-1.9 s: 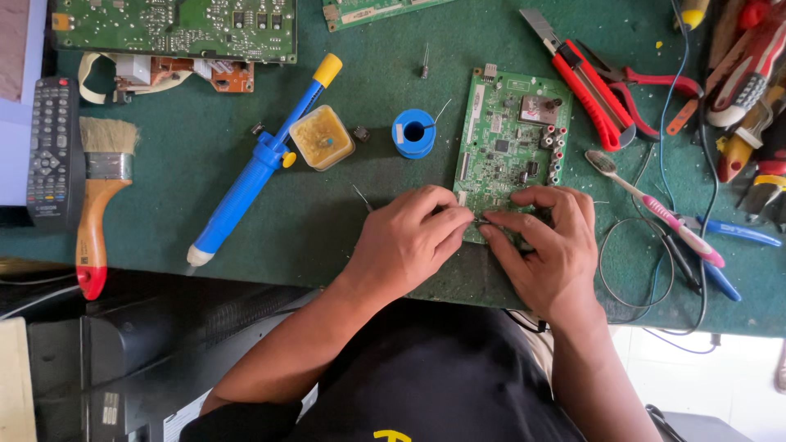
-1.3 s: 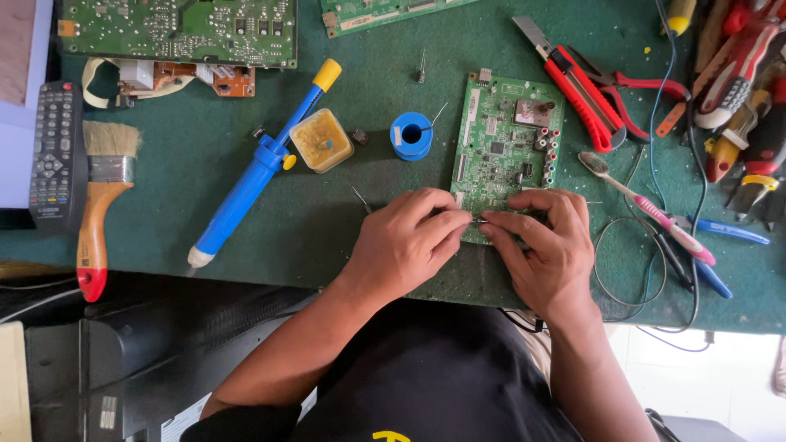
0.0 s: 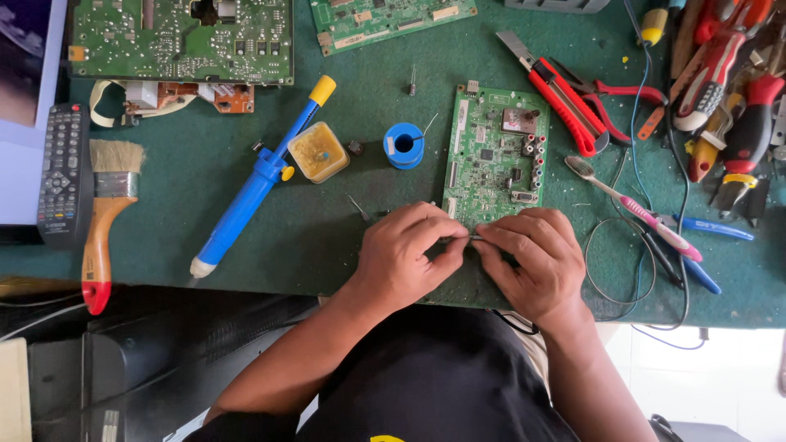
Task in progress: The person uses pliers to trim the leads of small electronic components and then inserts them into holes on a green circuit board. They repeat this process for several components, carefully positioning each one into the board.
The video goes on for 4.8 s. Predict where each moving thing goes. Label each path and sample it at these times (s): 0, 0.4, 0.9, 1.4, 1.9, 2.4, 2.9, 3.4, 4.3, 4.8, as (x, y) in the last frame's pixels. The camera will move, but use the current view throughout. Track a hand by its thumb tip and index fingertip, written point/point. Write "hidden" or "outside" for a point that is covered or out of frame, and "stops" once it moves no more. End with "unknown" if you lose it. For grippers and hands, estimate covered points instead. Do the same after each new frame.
small black capacitor with wire leads: (475, 237) (478, 237) (488, 238) (492, 241) (503, 245) (506, 246) (488, 266) (488, 258) (479, 247) (469, 252)
left hand: (462, 231)/(464, 233) (462, 233)/(466, 237) (469, 232)/(477, 238) (477, 240)/(486, 240) (487, 248)/(495, 247) (495, 252)/(499, 248) (474, 265)/(480, 261) (474, 262)/(475, 256) (460, 238)/(465, 229) (466, 265)/(470, 242)
right hand: (477, 240)/(479, 233) (481, 241)/(483, 234) (485, 238)/(494, 237) (493, 242)/(496, 239) (500, 244)/(505, 240) (502, 245)/(509, 240) (497, 270)/(491, 258) (492, 260)/(494, 252) (481, 250)/(486, 243) (478, 263)/(474, 257)

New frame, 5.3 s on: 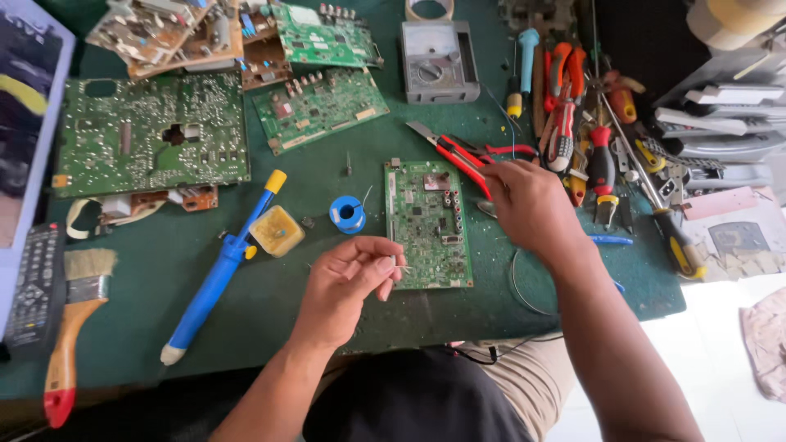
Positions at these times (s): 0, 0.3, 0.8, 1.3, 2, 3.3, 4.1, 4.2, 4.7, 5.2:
small black capacitor with wire leads: (397, 262) (391, 254) (390, 257) (395, 249) (419, 249) (432, 289) (444, 295) (444, 293) (452, 293) (445, 289)
red-handled needle-nose pliers: (490, 152) (499, 154) (487, 156) (522, 162) (463, 278) (496, 292) (493, 298) (492, 295) (493, 294) (498, 290)
left hand: (389, 262)/(398, 247) (384, 262)/(384, 255) (389, 265)/(387, 254) (388, 255)/(390, 243) (413, 256)/(414, 245) (424, 291)/(431, 286) (435, 297)/(441, 289) (433, 292)/(440, 284) (441, 296)/(446, 288) (438, 292)/(438, 283)
right hand: (486, 176)/(484, 171) (504, 158)/(506, 152) (491, 175)/(500, 172) (539, 171)/(523, 201) (475, 289)/(478, 304) (484, 305)/(521, 302) (479, 309)/(513, 303) (480, 310)/(509, 302) (485, 306)/(511, 304) (493, 307)/(511, 300)

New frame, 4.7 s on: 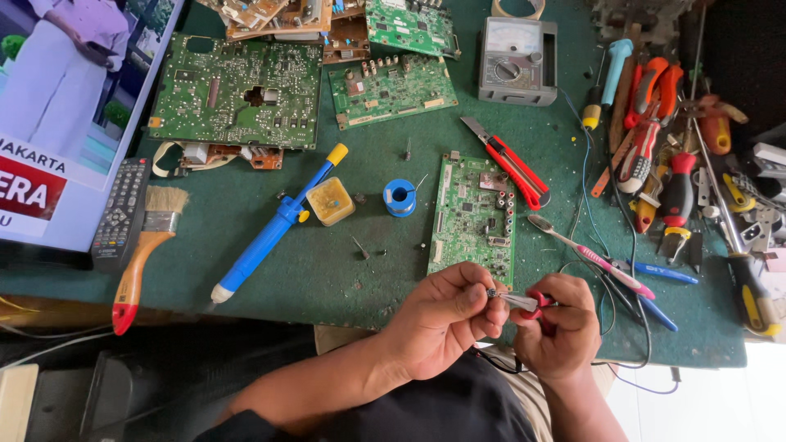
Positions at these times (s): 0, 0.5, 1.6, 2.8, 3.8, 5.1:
small black capacitor with wire leads: (493, 293) (487, 287) (480, 289) (476, 292) (479, 296) (480, 306)
red-handled needle-nose pliers: (534, 303) (541, 300) (529, 312) (545, 326) (537, 319) (534, 316)
right hand: (524, 313)/(551, 317) (533, 316)/(552, 313) (520, 326)/(548, 330) (533, 340)/(564, 340) (526, 334)/(561, 337) (521, 330)/(560, 329)

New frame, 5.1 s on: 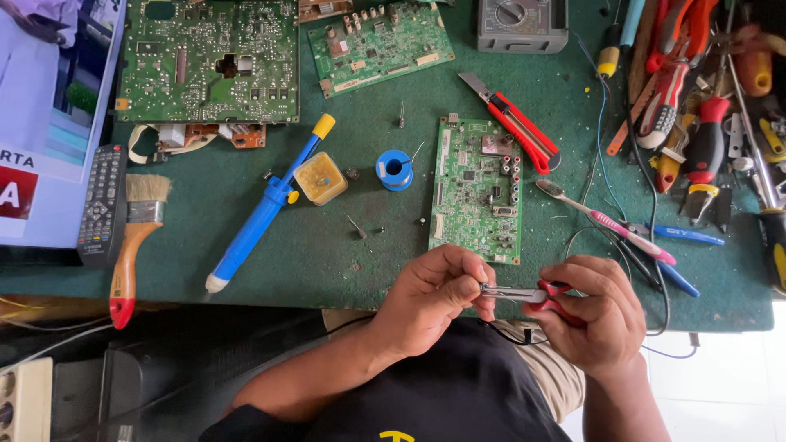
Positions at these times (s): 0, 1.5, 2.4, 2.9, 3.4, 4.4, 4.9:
small black capacitor with wire leads: (483, 289) (481, 269) (475, 257) (471, 252) (487, 266) (502, 273) (488, 264)
red-handled needle-nose pliers: (542, 296) (519, 296) (518, 283) (513, 270) (593, 289) (543, 270) (552, 274)
left hand: (475, 285)/(481, 279) (475, 275)/(471, 263) (468, 268)/(467, 258) (464, 264)/(461, 252) (489, 277)/(476, 269) (495, 279)/(496, 267) (486, 269)/(486, 254)
right hand: (528, 312)/(570, 309) (524, 311)/(529, 321) (507, 297)/(543, 303) (499, 285)/(532, 284) (546, 298)/(595, 294) (516, 279)/(560, 239) (515, 292)/(576, 242)

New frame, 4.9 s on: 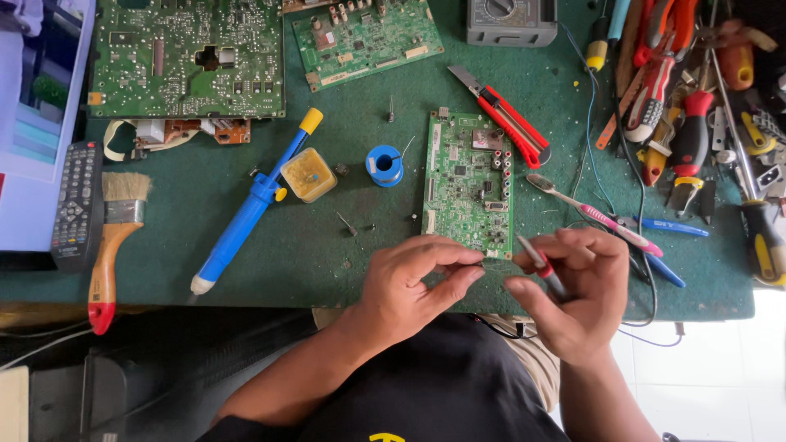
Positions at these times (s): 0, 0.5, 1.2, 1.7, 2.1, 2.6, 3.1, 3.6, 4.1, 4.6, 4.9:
small black capacitor with wire leads: (481, 263) (479, 268) (481, 281) (484, 273) (475, 257) (489, 298) (455, 279) (456, 266) (459, 247) (447, 232) (445, 231)
red-handled needle-nose pliers: (544, 270) (552, 287) (531, 292) (533, 289) (579, 245) (573, 222) stops
left hand: (480, 268)/(479, 252) (475, 278)/(477, 262) (482, 289)/(487, 275) (487, 283)/(488, 275) (470, 265)/(473, 250) (484, 298)/(480, 290) (448, 283)/(446, 270) (438, 262)/(429, 253) (430, 238)/(423, 216) (421, 235)/(425, 231) (422, 241)/(425, 234)
right hand: (508, 290)/(568, 238) (536, 304)/(555, 265) (519, 312)/(535, 274) (519, 303)/(535, 272) (572, 253)/(590, 231) (495, 306)/(494, 281) (457, 291)/(462, 280) (460, 268)/(468, 258) (463, 247)/(467, 242) (452, 230)/(456, 225) (450, 229)/(454, 225)

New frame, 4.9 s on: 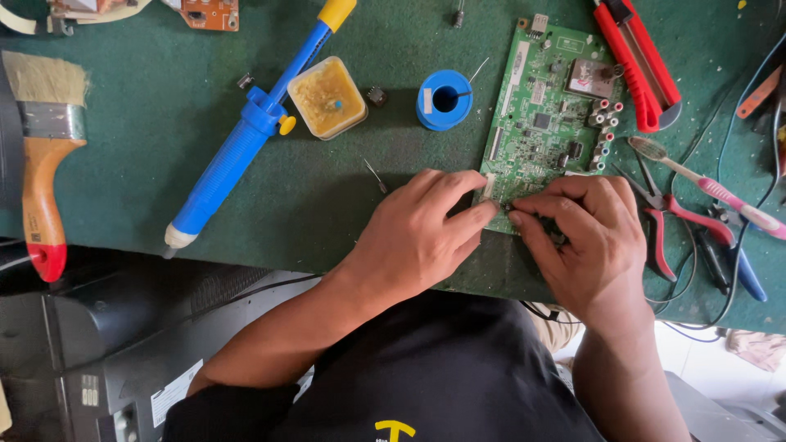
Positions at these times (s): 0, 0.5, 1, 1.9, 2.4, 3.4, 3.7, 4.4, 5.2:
small black capacitor with wire leads: (508, 207) (532, 222) (500, 253) (517, 235) (582, 264) (628, 267) (632, 257) (640, 254) (630, 228)
blue-handled flush cutters: (737, 238) (737, 238) (737, 238) outside (600, 299) (628, 294) (641, 292) (640, 285) (644, 274)
left hand: (474, 216)/(484, 211) (497, 222)/(500, 193) (498, 267)/(503, 251) (510, 245)/(518, 223) (577, 272)/(589, 255) (625, 276)/(632, 258) (628, 267)/(631, 245) (642, 259)/(637, 243) (627, 233)/(624, 213)
right hand: (516, 207)/(523, 202) (545, 227)/(544, 217) (631, 252)/(637, 248) outside (620, 325)/(599, 289) (647, 317)/(626, 292) (655, 314)/(640, 291) (660, 303)/(636, 291) (662, 274)/(636, 283)

